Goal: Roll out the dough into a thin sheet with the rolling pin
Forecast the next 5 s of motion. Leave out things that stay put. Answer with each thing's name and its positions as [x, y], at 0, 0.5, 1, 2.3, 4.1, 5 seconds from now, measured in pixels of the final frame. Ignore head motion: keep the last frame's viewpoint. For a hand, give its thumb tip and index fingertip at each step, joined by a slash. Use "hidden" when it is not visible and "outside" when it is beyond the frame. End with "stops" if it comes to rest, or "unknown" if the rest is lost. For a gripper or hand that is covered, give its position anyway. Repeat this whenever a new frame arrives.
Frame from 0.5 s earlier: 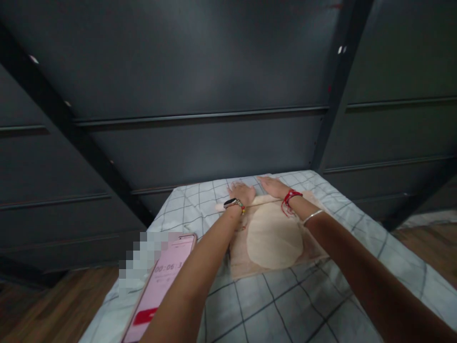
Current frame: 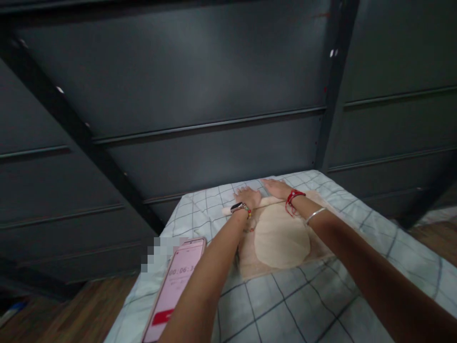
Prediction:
wooden rolling pin: hidden [267, 207] [268, 218] [271, 217] [264, 222] [252, 217]

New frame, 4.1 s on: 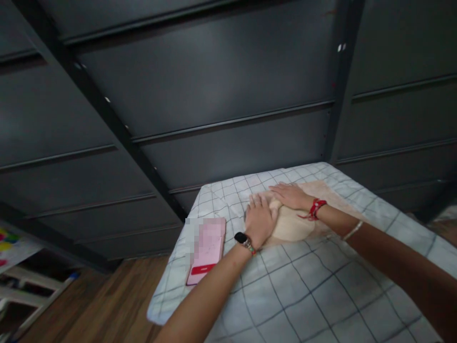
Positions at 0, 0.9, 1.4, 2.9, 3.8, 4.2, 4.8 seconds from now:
wooden rolling pin: [273, 206] [263, 203] [275, 205] [272, 197] [289, 204] [292, 199] [294, 195]
left hand: [277, 209]/[264, 197] [256, 195]/[248, 192] [270, 204]/[261, 196] [267, 198]/[260, 194] [283, 194]/[286, 185] [289, 187]/[290, 177] [291, 182]/[290, 175]

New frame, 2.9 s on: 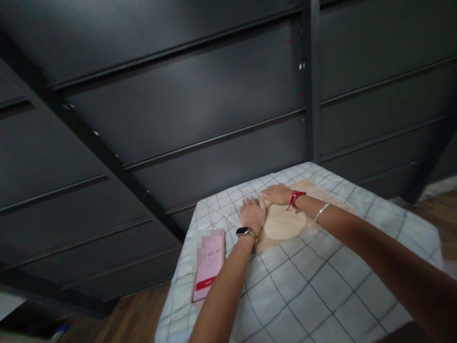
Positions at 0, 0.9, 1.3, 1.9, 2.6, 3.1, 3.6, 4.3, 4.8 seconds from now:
wooden rolling pin: [266, 202] [281, 206] [284, 201] [286, 197] [280, 204] [284, 198] [283, 197] [282, 203] [286, 195]
left hand: [261, 203]/[254, 201] [275, 197]/[277, 188] [280, 189]/[280, 180] [281, 185]/[280, 179] [273, 196]/[276, 192] [281, 184]/[280, 184] unknown

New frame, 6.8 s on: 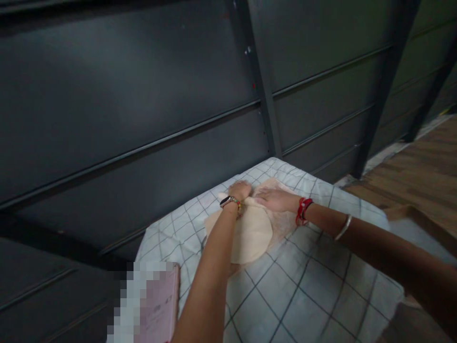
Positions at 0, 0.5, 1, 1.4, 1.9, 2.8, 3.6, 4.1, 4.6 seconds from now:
wooden rolling pin: [247, 214] [246, 218] [241, 231] [244, 220] [245, 222] [235, 231] [238, 231] [238, 233] [233, 235]

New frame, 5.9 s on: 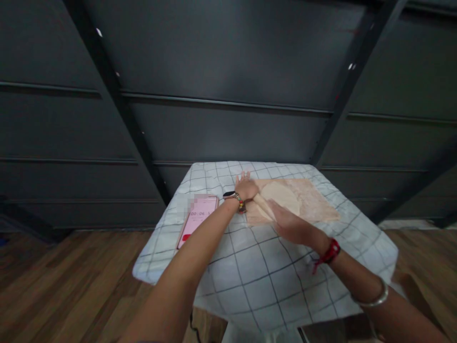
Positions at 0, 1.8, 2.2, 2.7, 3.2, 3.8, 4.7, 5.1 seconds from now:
wooden rolling pin: [263, 204] [256, 205] [266, 199] [263, 198] [255, 197] [274, 200] [254, 199] [259, 201]
left hand: [254, 188]/[253, 185] [253, 189]/[254, 184] [265, 186]/[266, 180] [264, 186]/[269, 181] [250, 185]/[253, 178] [260, 192]/[262, 187] [254, 199]/[243, 191] [262, 208]/[254, 195]
right hand: [276, 225]/[263, 207] [274, 225]/[260, 206] [279, 217]/[271, 205] [268, 219]/[265, 202] [249, 219]/[248, 205] [295, 203]/[281, 191] [251, 181]/[245, 178] [256, 189]/[249, 187]

